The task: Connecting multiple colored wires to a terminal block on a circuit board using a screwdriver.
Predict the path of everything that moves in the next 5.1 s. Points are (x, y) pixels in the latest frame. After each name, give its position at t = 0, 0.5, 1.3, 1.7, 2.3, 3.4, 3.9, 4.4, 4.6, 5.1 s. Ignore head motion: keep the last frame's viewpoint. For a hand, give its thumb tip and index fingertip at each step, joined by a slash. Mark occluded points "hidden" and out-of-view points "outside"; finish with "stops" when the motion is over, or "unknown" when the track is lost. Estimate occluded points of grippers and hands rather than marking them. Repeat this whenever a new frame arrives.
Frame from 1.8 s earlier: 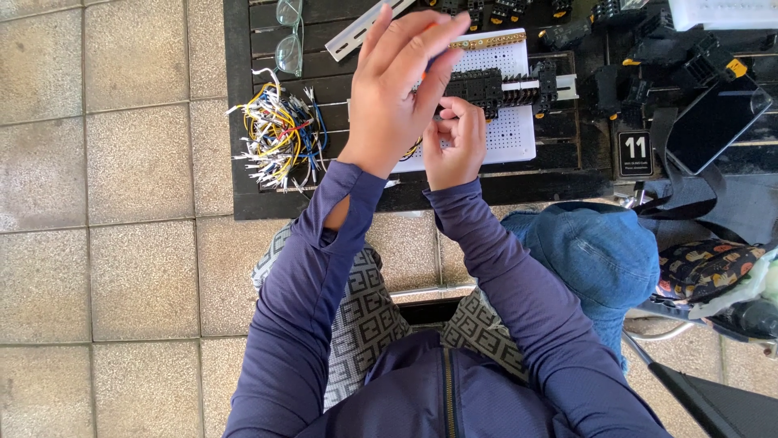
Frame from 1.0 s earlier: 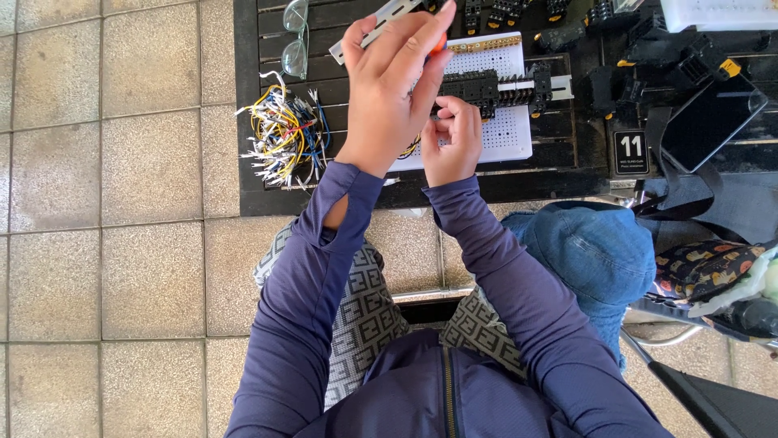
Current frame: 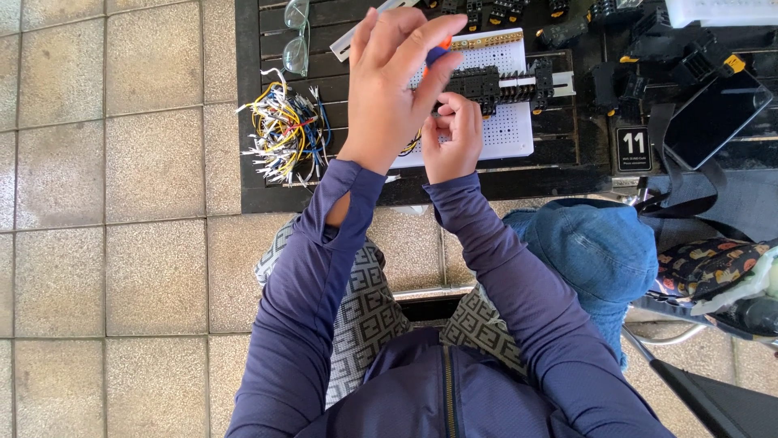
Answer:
blue and orange screwdriver: (436, 55) (435, 57) (427, 57) (428, 55) (291, 34) (210, 89) (210, 89) (202, 91) (198, 94) (237, 83)
black wire with white ends: hidden hidden hidden hidden hidden hidden hidden (313, 119) (314, 122) (371, 100)
left hand: (454, 51)/(457, 22) (457, 54)/(458, 35) (411, 47)/(442, 10) (423, 40)/(439, 2) (255, 22)/outside (141, 67)/(122, 52) (143, 67)/(124, 54) (134, 70)/(115, 57) (132, 72)/(113, 58) (181, 58)/(161, 41)
right hand: (436, 119)/(439, 99) (437, 121)/(439, 99) (431, 114)/(438, 98) (430, 114)/(438, 97) (423, 125)/(421, 105) (305, 144)/(298, 142) (336, 150)/(321, 160) (310, 125)/(313, 130) (312, 130)/(322, 135) (379, 118)/(381, 113)

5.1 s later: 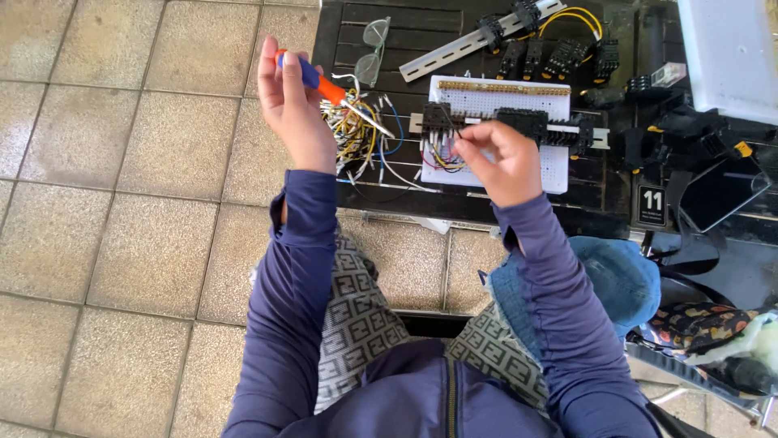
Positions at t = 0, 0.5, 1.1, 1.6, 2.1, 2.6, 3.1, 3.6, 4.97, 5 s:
blue and orange screwdriver: (329, 90) (427, 81) (445, 76) (442, 80) (447, 96) (449, 86) (447, 82) (447, 88) (441, 84) (441, 84)
black wire with white ends: (453, 127) (451, 175) (450, 176) (446, 182) stops
left hand: (290, 60)/(271, 41) (423, 72)/(418, 38) (450, 72)/(454, 35) (444, 72)/(446, 36) (478, 91)/(471, 67) (456, 86)/(475, 34) (453, 81)/(462, 27) (460, 78)/(471, 39) (463, 73)/(463, 37) (463, 72)/(463, 37)
right hand: (458, 144)/(460, 140) (456, 183)/(457, 185) (454, 183)/(456, 184) (450, 187)/(451, 187) stops

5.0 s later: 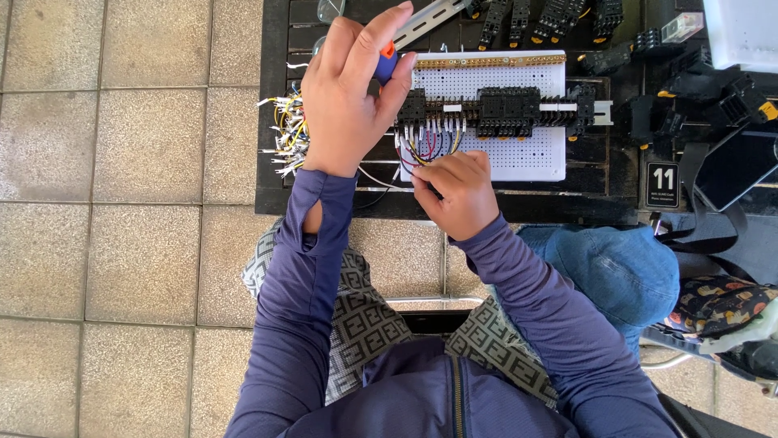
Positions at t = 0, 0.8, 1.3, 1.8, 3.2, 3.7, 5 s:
blue and orange screwdriver: (385, 67) (387, 68) (385, 67) (386, 68) (381, 67) (390, 62) (390, 86)
black wire with white ends: (411, 173) (410, 170) (394, 150) (393, 152) (396, 150) stops
left hand: (411, 50)/(403, 9) (411, 52)/(402, 9) (410, 53)/(401, 11) (409, 53)/(401, 13) (404, 54)/(395, 12) (390, 76)/(401, 9) (409, 75)/(410, 41)
right hand: (415, 174)/(417, 178) (415, 170)/(416, 174) (394, 145)/(397, 154) (396, 149)/(396, 159) (398, 144)/(400, 154) (397, 145)/(399, 151) (394, 145)/(398, 148)

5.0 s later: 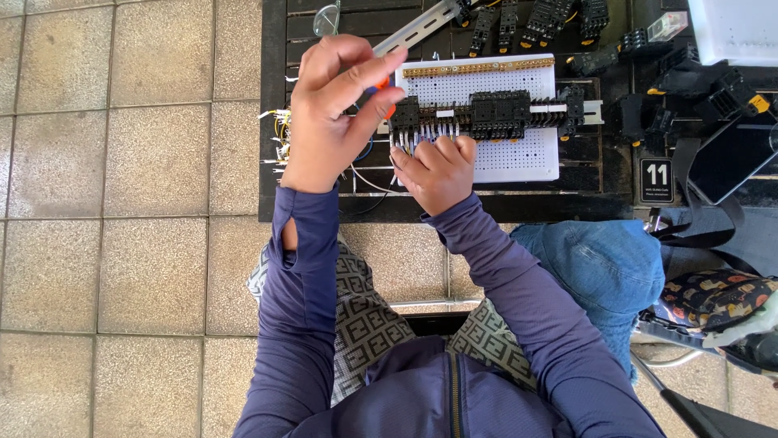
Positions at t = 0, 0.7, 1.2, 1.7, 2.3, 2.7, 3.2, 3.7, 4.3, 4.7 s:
blue and orange screwdriver: (384, 95) (381, 84) (389, 81) (382, 80) (394, 81) (413, 85) (434, 107) (421, 117) (440, 102) (441, 101)
black wire with white ends: (394, 151) (421, 172) (415, 165) (427, 163) (429, 165) (434, 164) (449, 144) (431, 165) (441, 161) (443, 161)
left hand: (402, 84)/(400, 52) (386, 72)/(393, 32) (394, 72)/(403, 30) (387, 67)/(390, 26) (409, 83)/(412, 42) (430, 86)/(430, 45) (451, 114)/(462, 77) (435, 118)/(441, 76) (452, 102)/(458, 60) (452, 103)/(461, 63)
right hand: (393, 151)/(397, 154) (444, 170)/(447, 167) (421, 186)/(424, 166) (473, 137)/(479, 134) (462, 137)/(458, 137) (466, 131)/(462, 134) (479, 114)/(474, 116) (447, 129)/(445, 138) (464, 133)/(460, 141) (469, 137)/(462, 139)

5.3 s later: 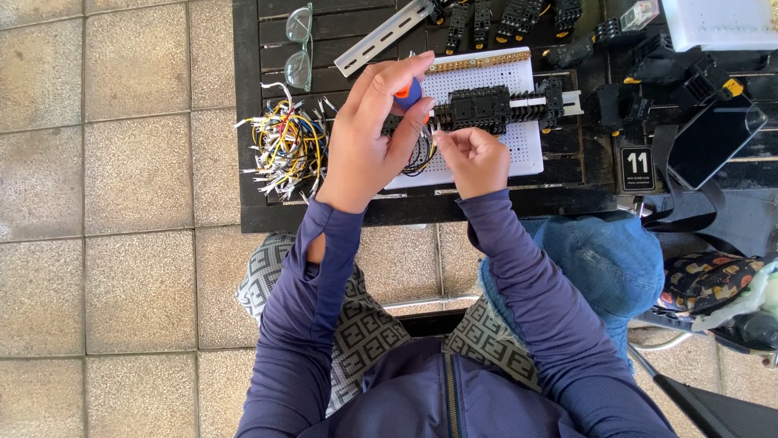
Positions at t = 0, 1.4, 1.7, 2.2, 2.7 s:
blue and orange screwdriver: (412, 99) (399, 94) stops
right hand: (437, 134)/(441, 141) (446, 135)/(451, 137) (452, 136)/(480, 137) stops

